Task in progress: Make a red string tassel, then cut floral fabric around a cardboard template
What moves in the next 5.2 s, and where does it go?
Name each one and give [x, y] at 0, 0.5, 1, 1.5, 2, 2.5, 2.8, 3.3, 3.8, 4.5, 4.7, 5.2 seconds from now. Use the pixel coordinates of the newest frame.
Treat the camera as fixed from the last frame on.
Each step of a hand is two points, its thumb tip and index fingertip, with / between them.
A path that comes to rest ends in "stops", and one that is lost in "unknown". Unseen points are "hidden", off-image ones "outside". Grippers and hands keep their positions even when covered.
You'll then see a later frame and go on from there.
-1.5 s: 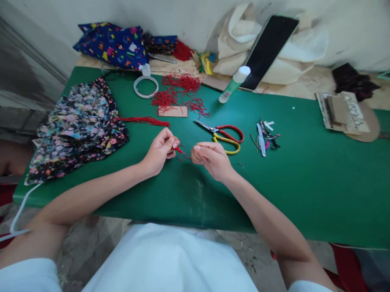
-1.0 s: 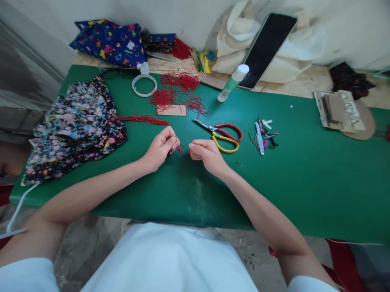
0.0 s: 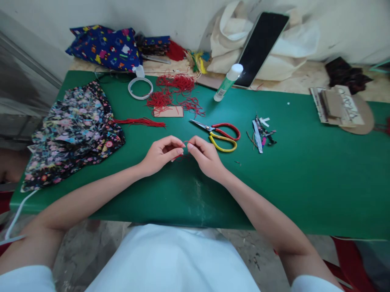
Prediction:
small red string tassel: [179, 155] [173, 151] [178, 160] [176, 154] [181, 155] [181, 155] [179, 149] [170, 146] [152, 142] [157, 146] stops
left hand: [186, 149]/[183, 147] [180, 142]/[172, 139] [185, 153]/[173, 146] [182, 149]/[170, 142] [181, 154]/[179, 161] [182, 157]/[173, 160] [178, 152]/[168, 152] [165, 149]/[157, 146] [182, 155]/[181, 153] [172, 129]/[168, 132] [155, 92]/[156, 95] [171, 114]/[169, 111]
right hand: [187, 144]/[190, 152] [196, 140]/[194, 145] [176, 162]/[179, 143] [181, 158]/[179, 157] [184, 157]/[182, 161] [185, 156]/[182, 159] [188, 151]/[188, 153] [186, 148]/[190, 150] [190, 144]/[188, 142] [189, 141]/[188, 139] stops

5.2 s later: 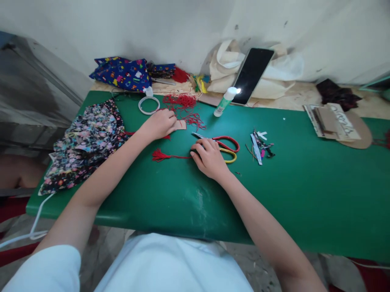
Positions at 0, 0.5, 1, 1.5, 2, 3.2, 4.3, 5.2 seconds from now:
small red string tassel: [162, 156] [162, 156] [162, 156] [162, 156] [162, 156] [163, 157] [166, 147] [179, 159]
rectangular cardboard template: [178, 125] [178, 113] [176, 98] [196, 179] [189, 188] stops
long red string bundle: [131, 135] [131, 135] [131, 135] [131, 135] [150, 134] [151, 124] stops
left hand: [175, 128]/[174, 125] [176, 111]/[174, 111] [172, 99]/[173, 101] [183, 170]/[191, 171] [149, 138]/[147, 130] [163, 151]/[162, 148] [169, 145]/[165, 146] [183, 159]/[178, 165]
right hand: [191, 152]/[191, 150] [191, 152]/[191, 150] [196, 149]/[194, 146] [189, 168]/[185, 160] [183, 164]/[181, 162] [176, 141]/[177, 138] [186, 149]/[188, 141] [181, 159]/[182, 164]

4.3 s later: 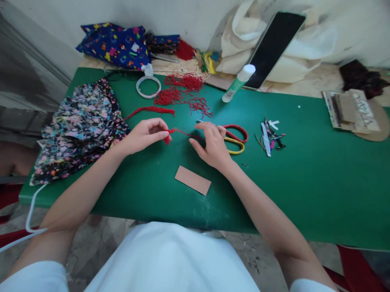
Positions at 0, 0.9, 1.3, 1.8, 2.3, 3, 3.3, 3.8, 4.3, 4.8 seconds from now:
small red string tassel: [169, 135] [183, 149] [187, 154] [180, 160] [188, 150] [171, 153] [168, 148] [164, 149] stops
red and yellow handled scissors: [228, 135] [228, 135] [228, 135] [228, 135] [228, 135] [221, 133] [217, 137] [210, 147] [198, 163] [198, 164]
left hand: [172, 133]/[167, 134] [188, 150]/[182, 156] [188, 149]/[186, 161] [190, 155]/[186, 163] [191, 153]/[192, 159] [183, 139]/[183, 147] [177, 134]/[175, 140] [174, 127]/[171, 137] [174, 127]/[170, 137] [177, 131]/[170, 142]
right hand: [191, 138]/[192, 129] [186, 149]/[187, 154] [190, 143]/[203, 156] [199, 139]/[209, 154] [200, 136]/[207, 147] [229, 142]/[229, 133] [222, 144]/[224, 137] unknown

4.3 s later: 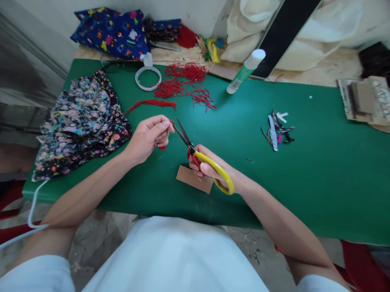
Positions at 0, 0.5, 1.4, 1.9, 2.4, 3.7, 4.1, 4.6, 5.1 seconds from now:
small red string tassel: [164, 144] [165, 144] [169, 140] [174, 131] [173, 127] [176, 158] [180, 165] [167, 125] [159, 122]
red and yellow handled scissors: [201, 159] [201, 160] [203, 160] [204, 158] [205, 156] [225, 128] stops
left hand: [175, 120]/[171, 132] [179, 125]/[171, 137] [179, 125]/[180, 134] [180, 125]/[176, 137] [178, 125]/[172, 139] [188, 137]/[184, 150] [188, 138]/[184, 152] [170, 134]/[173, 127] [164, 132]/[168, 124]
right hand: [199, 166]/[197, 163] [198, 166]/[202, 163] [202, 167]/[200, 166] [206, 163]/[198, 164] [203, 156]/[198, 164] [193, 148]/[189, 142] [188, 151]/[188, 160] [203, 137]/[204, 150] [216, 126]/[220, 136]

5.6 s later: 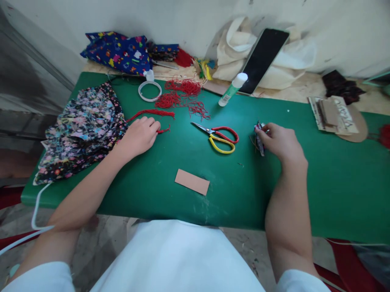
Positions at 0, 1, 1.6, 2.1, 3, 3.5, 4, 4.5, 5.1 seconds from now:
black floral fabric: [82, 133] [77, 130] [77, 122] [150, 194] [158, 175] [159, 175] [162, 175] [167, 173] [174, 170]
left hand: [156, 132]/[157, 132] [140, 127]/[134, 118] [65, 99]/[71, 106] [135, 221]/[140, 210] [156, 131]/[148, 139] [154, 130]/[147, 137] [152, 132]/[146, 141] [163, 142]/[155, 148] [157, 181]/[141, 170]
right hand: [255, 131]/[261, 136] [219, 140]/[222, 137] [218, 139]/[219, 132] [177, 183]/[179, 175] [192, 163]/[189, 167] [192, 160]/[196, 151] [202, 159]/[205, 165] [234, 142]/[233, 149] [309, 124]/[308, 122]

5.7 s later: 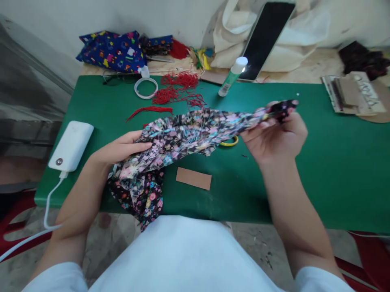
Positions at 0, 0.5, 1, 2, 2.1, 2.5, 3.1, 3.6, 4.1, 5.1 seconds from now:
black floral fabric: [165, 151] [156, 162] [150, 167] [149, 160] [149, 160] [155, 152] [153, 159] [154, 159] [154, 165] [159, 163]
left hand: [155, 145]/[160, 140] [158, 145]/[159, 148] [152, 145]/[159, 143] [155, 134]/[158, 120] [156, 136]/[157, 119] [154, 135]/[154, 120] [159, 136]/[164, 130] [150, 125]/[156, 122] [153, 126]/[160, 127] [150, 124]/[159, 122]
right hand: [281, 104]/[279, 111] [216, 133]/[221, 131] [201, 139]/[202, 140] [197, 146]/[195, 130] [201, 143]/[197, 130] [246, 118]/[243, 119] [217, 135]/[211, 128] [162, 207]/[167, 202] [171, 197]/[160, 191] [183, 181]/[187, 180]

